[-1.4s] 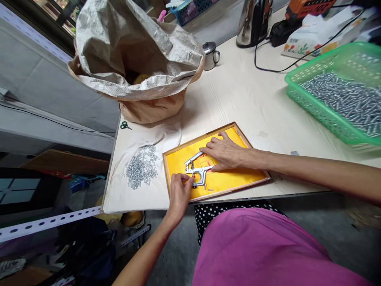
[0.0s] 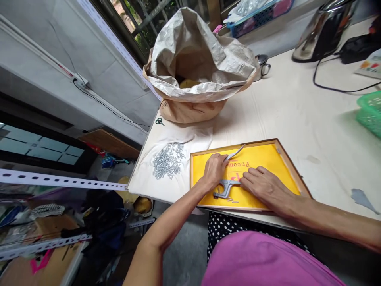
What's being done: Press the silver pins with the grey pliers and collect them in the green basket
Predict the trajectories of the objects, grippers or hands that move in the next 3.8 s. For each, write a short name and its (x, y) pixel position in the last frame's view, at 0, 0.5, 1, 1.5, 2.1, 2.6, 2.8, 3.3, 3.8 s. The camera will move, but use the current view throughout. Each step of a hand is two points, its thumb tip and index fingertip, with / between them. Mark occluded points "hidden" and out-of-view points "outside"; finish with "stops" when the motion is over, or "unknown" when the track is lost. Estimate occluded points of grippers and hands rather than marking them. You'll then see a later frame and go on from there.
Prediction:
grey pliers: (227, 183) (228, 178) (227, 177) (224, 176) (223, 176) (223, 177) (223, 177) (224, 177) (230, 177)
silver pin: hidden hidden (182, 155) (215, 184) (216, 188) (217, 188) (217, 188) (217, 188) hidden
left hand: (226, 161)/(228, 160) (182, 158)/(186, 157) (184, 156)/(185, 158) (219, 184)/(214, 187) (217, 187)/(216, 190) (220, 188)/(217, 191) (222, 189)/(217, 191) (221, 188)/(215, 193) (232, 179)/(231, 161)
right hand: (246, 181)/(245, 186) (247, 184)/(249, 188) (248, 184)/(247, 189) (246, 181)/(244, 185) (240, 183)/(238, 177) (238, 182)/(233, 160) (238, 182)/(234, 160) (238, 180)/(237, 164) (235, 177)/(233, 166)

